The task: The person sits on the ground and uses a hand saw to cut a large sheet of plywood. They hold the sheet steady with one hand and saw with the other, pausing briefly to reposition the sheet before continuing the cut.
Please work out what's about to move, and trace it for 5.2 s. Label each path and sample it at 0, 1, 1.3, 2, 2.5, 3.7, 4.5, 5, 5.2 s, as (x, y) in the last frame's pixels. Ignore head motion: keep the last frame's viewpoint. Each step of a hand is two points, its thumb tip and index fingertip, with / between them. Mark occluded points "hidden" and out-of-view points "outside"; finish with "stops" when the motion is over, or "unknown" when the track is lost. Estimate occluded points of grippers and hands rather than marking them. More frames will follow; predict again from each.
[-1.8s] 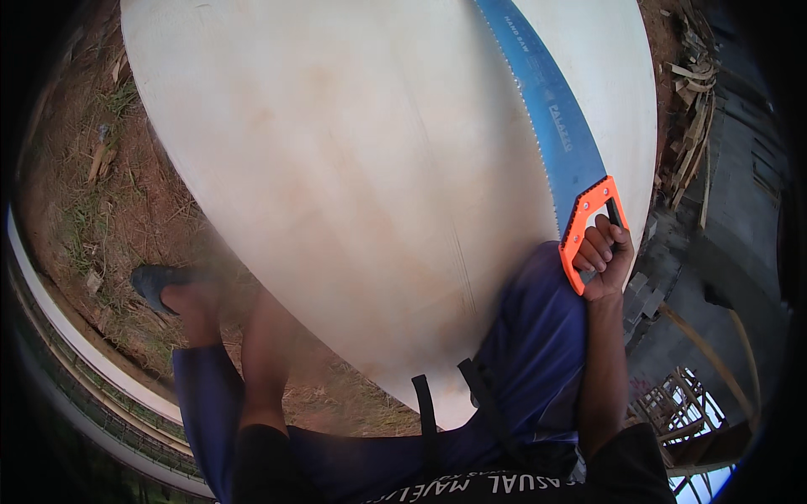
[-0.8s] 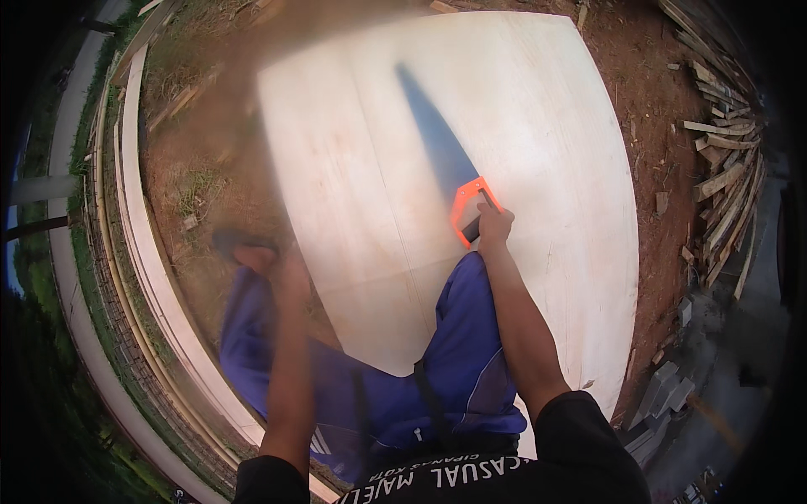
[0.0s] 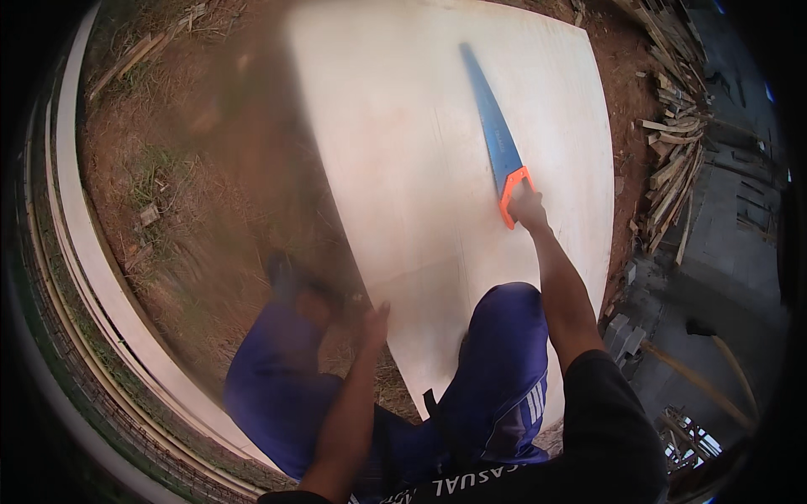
hand saw with blue blade and orange handle: (501, 146) (460, 169) (484, 166) (503, 253) (482, 269) (462, 217) (447, 180) (453, 193) (464, 228)
large pale plywood sheet: (467, 202) (453, 194) (450, 176) (484, 198) (475, 195) (468, 192) (474, 199) (471, 201) (466, 198)
left hand: (389, 302)/(387, 303) (369, 310)/(365, 308) (348, 304)/(342, 301) (381, 256)/(337, 237) (356, 231)/(309, 236) (351, 232)/(312, 234) (360, 230)/(319, 232) (358, 229)/(316, 232) (352, 227)/(308, 231)
right hand: (504, 200)/(529, 194) (497, 217)/(511, 221) (528, 205)/(519, 195) (513, 307)/(517, 281) (497, 338)/(504, 312) (481, 267)/(473, 248) (459, 219)/(452, 200) (463, 234)/(458, 210) (479, 276)/(475, 249)

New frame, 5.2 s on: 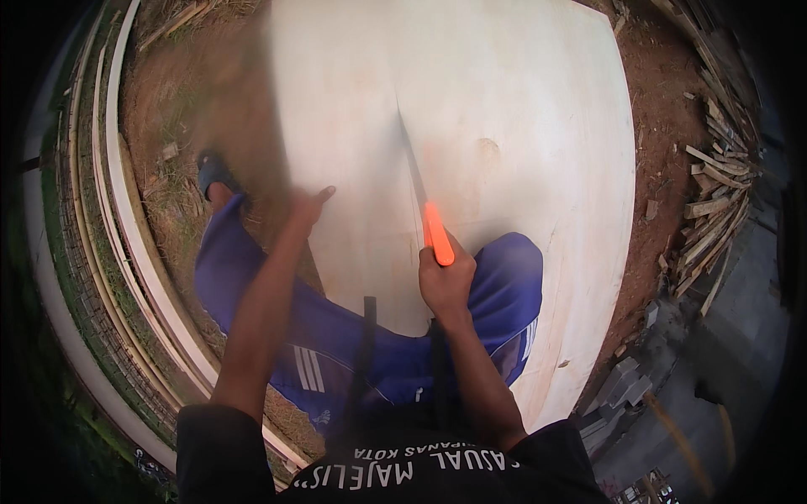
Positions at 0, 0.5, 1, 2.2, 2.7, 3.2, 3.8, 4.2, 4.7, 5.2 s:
hand saw with blue blade and orange handle: (422, 192) (425, 196) (426, 199) (430, 219) (431, 220) (428, 212) (420, 145) (424, 196) stops
right hand: (431, 249)/(433, 218) (435, 255)/(437, 226) (438, 260)/(442, 227) (442, 272)/(444, 240) (446, 275)/(448, 242) (440, 264)/(441, 235) (428, 181)/(424, 165) (436, 251)/(436, 221) (436, 247)/(434, 218) (441, 247)/(437, 227)

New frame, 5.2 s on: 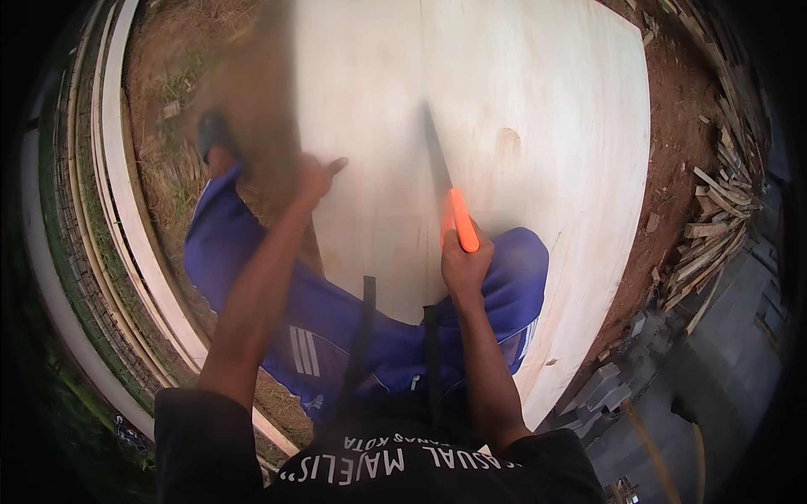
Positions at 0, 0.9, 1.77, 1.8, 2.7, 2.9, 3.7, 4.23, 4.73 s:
hand saw with blue blade and orange handle: (444, 179) (444, 222) (446, 248) (442, 243) (445, 205) (467, 259) (481, 119) (491, 134) (485, 120)
large pale plywood sheet: (479, 170) (477, 172) (477, 180) (474, 180) (473, 173) (476, 176) (464, 133) stops
left hand: (344, 166)/(301, 158) (345, 162)/(306, 157) (344, 167)/(309, 165) (344, 166)/(309, 166) (345, 161)/(304, 155) (346, 162)/(311, 160) (245, 117)/(223, 61) (296, 11)/outside (291, 144)/(333, 151)
right hand: (452, 233)/(450, 212) (452, 277)/(457, 249) (451, 302)/(456, 272) (451, 312)/(457, 283) (450, 262)/(457, 235) (474, 345)/(486, 323) (412, 204)/(462, 169) (411, 227)/(463, 208) (417, 214)/(473, 187)

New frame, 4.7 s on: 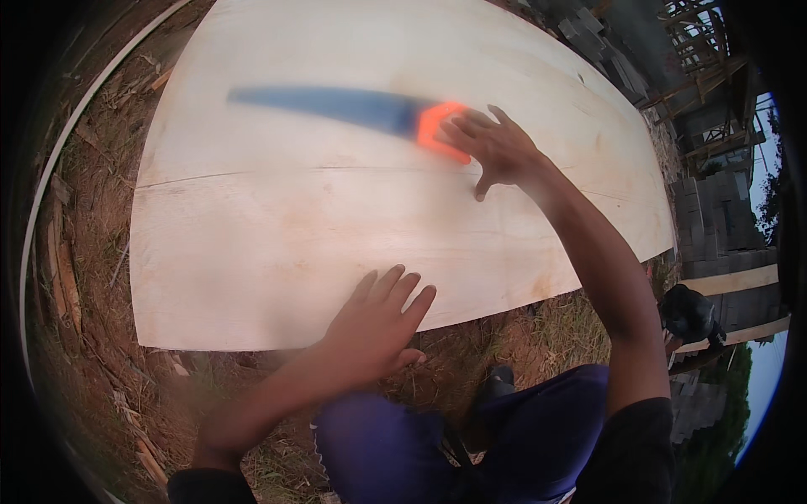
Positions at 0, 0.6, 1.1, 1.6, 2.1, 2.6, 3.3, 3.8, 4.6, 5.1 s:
hand saw with blue blade and orange handle: (366, 110) (404, 118) stops
large pale plywood sheet: (403, 176) (439, 166) (559, 191) (539, 200) (557, 175) (539, 178) (506, 184) (510, 152) (472, 172) (450, 179)
left hand: (417, 352)/(427, 293) (406, 277)/(449, 247) (448, 288)/(481, 267) (437, 293)/(474, 268) (427, 300)/(453, 269) (413, 305)/(441, 274) (309, 347)/(306, 329) (182, 261)/(188, 244) (280, 307)/(270, 287) (294, 333)/(281, 314)
right hand: (480, 193)/(448, 127) (474, 147)/(483, 97) (502, 160)/(491, 122) unknown

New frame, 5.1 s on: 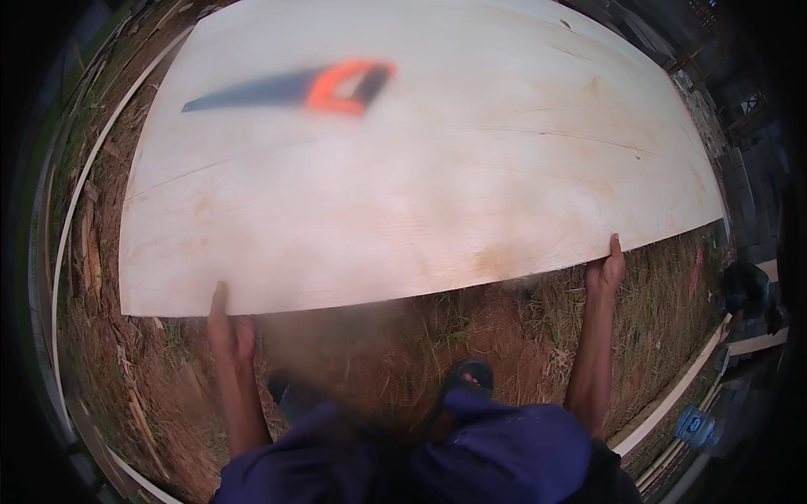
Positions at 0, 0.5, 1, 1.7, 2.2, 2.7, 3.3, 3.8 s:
hand saw with blue blade and orange handle: (288, 92) (288, 92) (288, 92) (262, 87) (362, 38) (429, 44) (434, 13) (286, 105)
large pale plywood sheet: (416, 145) (435, 164) (416, 140) (387, 134) (374, 115) stops
left hand: (217, 285)/(218, 271) (208, 312)/(219, 307) (231, 310)/(261, 329) (318, 299)/(318, 333) (392, 355)/(401, 366) (466, 252)/(444, 294) (436, 289)/(407, 360) (457, 192)/(379, 238)
right hand: (615, 234)/(608, 226) (608, 256)/(601, 255) (477, 136)/(463, 95) (394, 107)/(337, 92) (511, 66)/(459, 60) (519, 87)/(471, 79) (527, 64)/(474, 57) (360, 114)/(366, 114)

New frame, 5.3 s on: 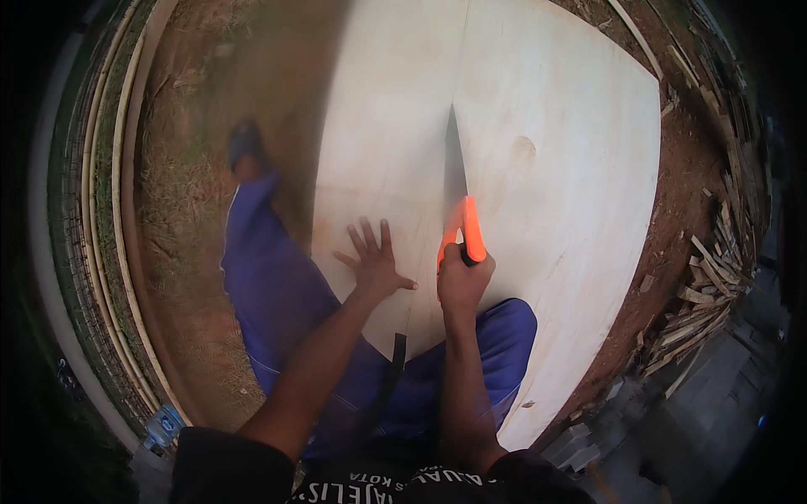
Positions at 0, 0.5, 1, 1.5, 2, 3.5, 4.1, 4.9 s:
hand saw with blue blade and orange handle: (456, 183) (454, 186) (455, 181) (454, 195) (450, 204) (450, 197) (464, 137) (449, 245)
right hand: (453, 244)/(452, 255) (451, 242)/(450, 247) (452, 234)/(450, 241) (452, 240)/(451, 250) (450, 255)/(449, 262) (445, 254)/(445, 264) (455, 188)/(456, 200) (445, 294)/(442, 302)

